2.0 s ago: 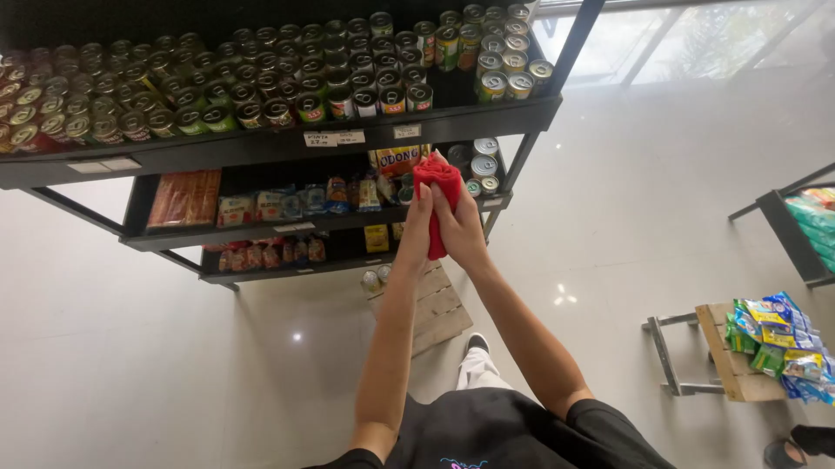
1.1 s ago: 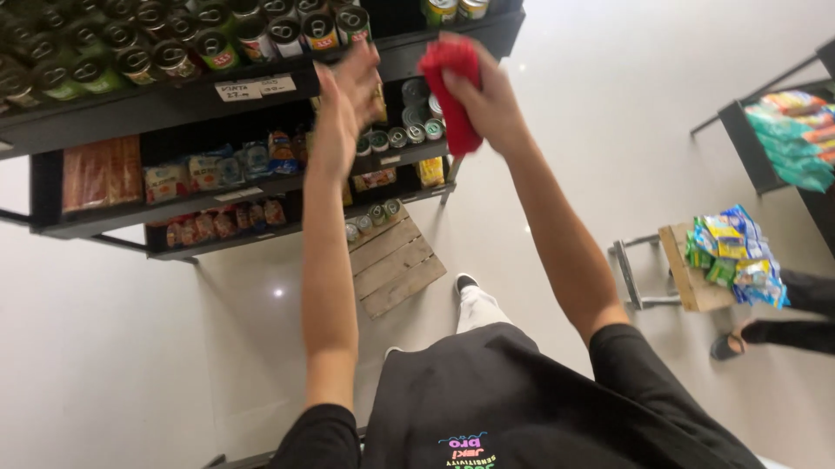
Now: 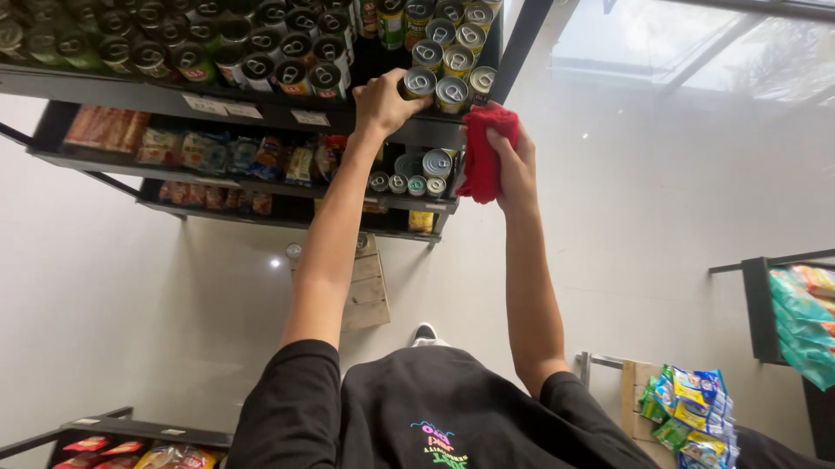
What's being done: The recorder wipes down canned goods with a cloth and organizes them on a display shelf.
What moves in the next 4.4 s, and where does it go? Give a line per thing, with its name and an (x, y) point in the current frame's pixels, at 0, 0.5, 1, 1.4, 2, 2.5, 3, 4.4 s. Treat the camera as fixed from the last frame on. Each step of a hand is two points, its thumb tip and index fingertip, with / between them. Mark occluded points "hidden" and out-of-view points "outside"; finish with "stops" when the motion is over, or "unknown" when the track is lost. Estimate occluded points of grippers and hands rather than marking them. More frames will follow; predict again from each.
red cloth: (485, 151) (298, 154) (133, 246) (107, 258) (158, 224) (244, 252) (304, 270) (361, 281)
yellow and green can: (417, 86) (186, 188) outside outside (124, 288) (240, 275) (289, 288) (190, 313)
left hand: (431, 100)/(415, 81) (255, 160)/(273, 120) (73, 224)/(122, 221) (50, 242)/(100, 244) (150, 274)/(192, 251) (253, 256)/(275, 249) (289, 278)/(305, 276) (280, 298)/(270, 297)
right hand: (490, 134)/(489, 106) (282, 139)/(275, 108) (120, 237)/(95, 231) (91, 250)/(77, 241) (148, 202)/(154, 190) (245, 234)/(244, 217) (302, 255)/(304, 246) (354, 267)/(363, 255)

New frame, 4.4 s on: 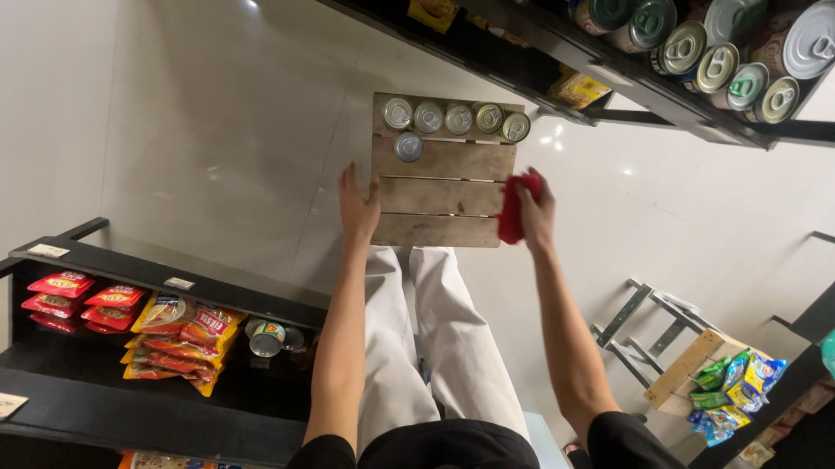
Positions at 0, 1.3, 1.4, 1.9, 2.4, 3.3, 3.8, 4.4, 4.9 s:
red cloth: (517, 207) (391, 211) (393, 197) (356, 151) (315, 177) outside outside outside outside
wooden slatted stool: (444, 175) (324, 134) (317, 131) (274, 149) (262, 156) (389, 152) stops
left hand: (376, 175)/(354, 162) (248, 161)/(245, 163) (250, 171)/(249, 171) (259, 220)/(265, 220) (235, 208)/(230, 212) unknown
right hand: (517, 185)/(529, 165) (378, 196)/(391, 162) (377, 181)/(389, 149) (336, 140)/(338, 103) (299, 163)/(268, 131) unknown

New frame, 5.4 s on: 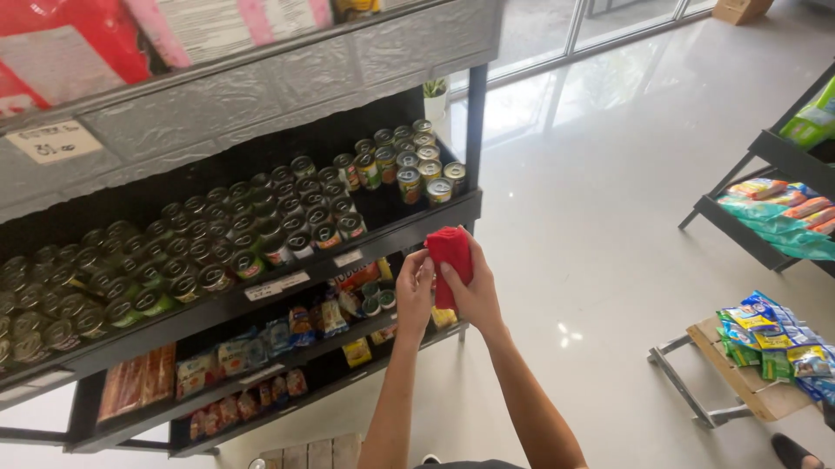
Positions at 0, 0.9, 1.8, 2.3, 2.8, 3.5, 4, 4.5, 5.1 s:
red cloth: (450, 262) (572, 290) (515, 300) (382, 307) (401, 222) (397, 155) (394, 143) (336, 185) (341, 198)
green can with yellow rim: (368, 171) (368, 171) (368, 171) (368, 171) (368, 171) (368, 171) (357, 141) (350, 179) (339, 234)
left hand: (428, 260)/(433, 252) (547, 277)/(539, 266) (493, 293)/(487, 281) (361, 300)/(362, 288) (349, 226)/(348, 218) (371, 153)/(364, 138) (370, 144)/(351, 133) (317, 171)/(318, 171) (314, 224)/(318, 230)
right hand: (441, 265)/(458, 226) (574, 291)/(585, 252) (510, 305)/(517, 262) (374, 306)/(376, 269) (397, 219)/(396, 194) (397, 151)/(399, 132) (399, 137)/(399, 121) (328, 189)/(330, 156) (348, 196)/(339, 189)

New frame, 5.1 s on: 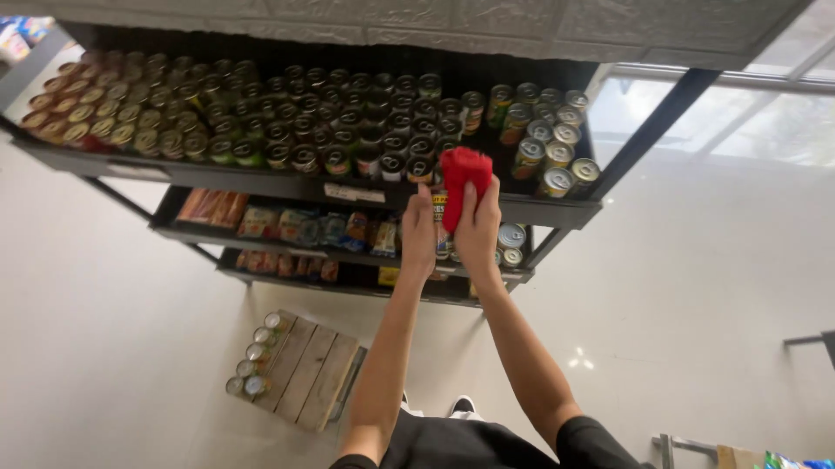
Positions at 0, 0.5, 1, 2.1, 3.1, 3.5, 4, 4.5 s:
red cloth: (463, 182) (380, 237) (232, 314) (102, 373) (94, 354) (72, 316) (83, 374) (209, 425)
green can with yellow rim: (440, 215) (366, 246) hidden (103, 375) (88, 362) (115, 349) (127, 391) (207, 422)
left hand: (421, 190)/(422, 192) (338, 218)/(363, 218) (204, 300)/(233, 290) (10, 399)/(85, 353) outside/(53, 348) (35, 375)/(86, 339) (127, 408)/(73, 394) (200, 430)/(166, 424)
right hand: (472, 185)/(467, 171) (385, 240)/(385, 229) (242, 318)/(239, 303) (96, 377)/(83, 352) (91, 344)/(77, 324) (64, 306)/(64, 299) (58, 366)/(60, 353) (194, 436)/(173, 418)

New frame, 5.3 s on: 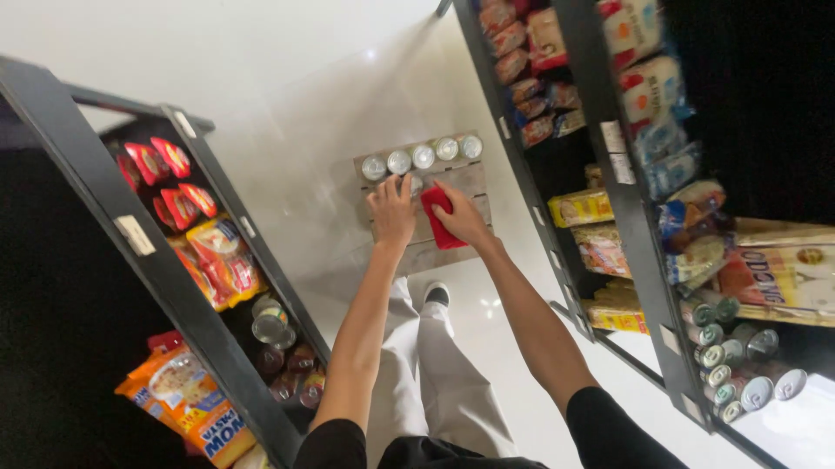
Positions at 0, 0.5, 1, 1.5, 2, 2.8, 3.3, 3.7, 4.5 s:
red cloth: (444, 218) (598, 236) outside outside outside outside outside outside outside
green can with yellow rim: (410, 185) (446, 154) stops
left hand: (410, 204)/(409, 176) (609, 235)/(594, 187) outside outside outside outside outside outside outside
right hand: (434, 209)/(434, 181) (609, 240)/(636, 195) outside outside outside outside outside outside outside

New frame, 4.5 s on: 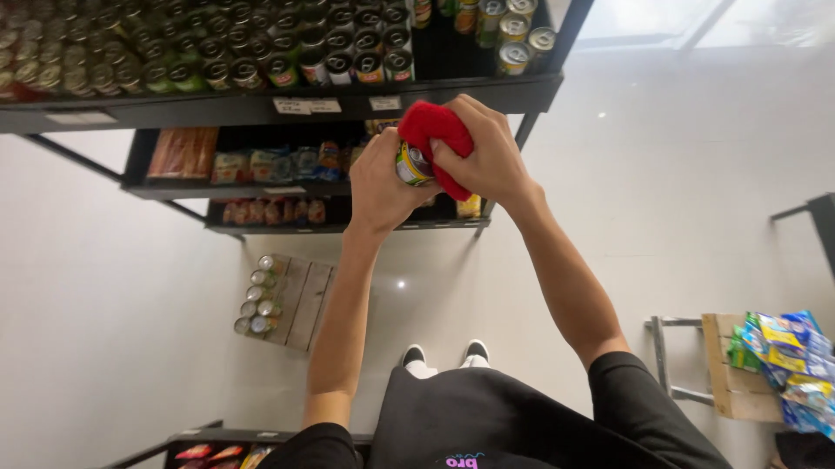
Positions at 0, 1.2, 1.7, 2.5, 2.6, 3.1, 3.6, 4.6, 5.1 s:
red cloth: (437, 141) (379, 175) (353, 164) (347, 210) (330, 230) (240, 332) (236, 343) (268, 345) (246, 307)
yellow, green and orange can: (414, 163) (336, 154) (343, 185) (284, 239) (279, 256) (204, 375) (202, 357) (239, 338) (205, 342)
left hand: (446, 180)/(418, 140) (306, 132)/(334, 132) (307, 164)/(335, 162) (317, 227)/(271, 215) (313, 243)/(263, 233) (238, 356)/(192, 365) (229, 357)/(198, 349) (251, 348)/(229, 333) (236, 338)/(202, 328)
right hand: (433, 147)/(431, 124) (368, 174)/(384, 156) (346, 167)/(361, 145) (335, 208)/(341, 191) (322, 234)/(323, 212) (236, 336)/(217, 319) (234, 348)/(214, 335) (266, 346)/(251, 331) (240, 309)/(233, 285)

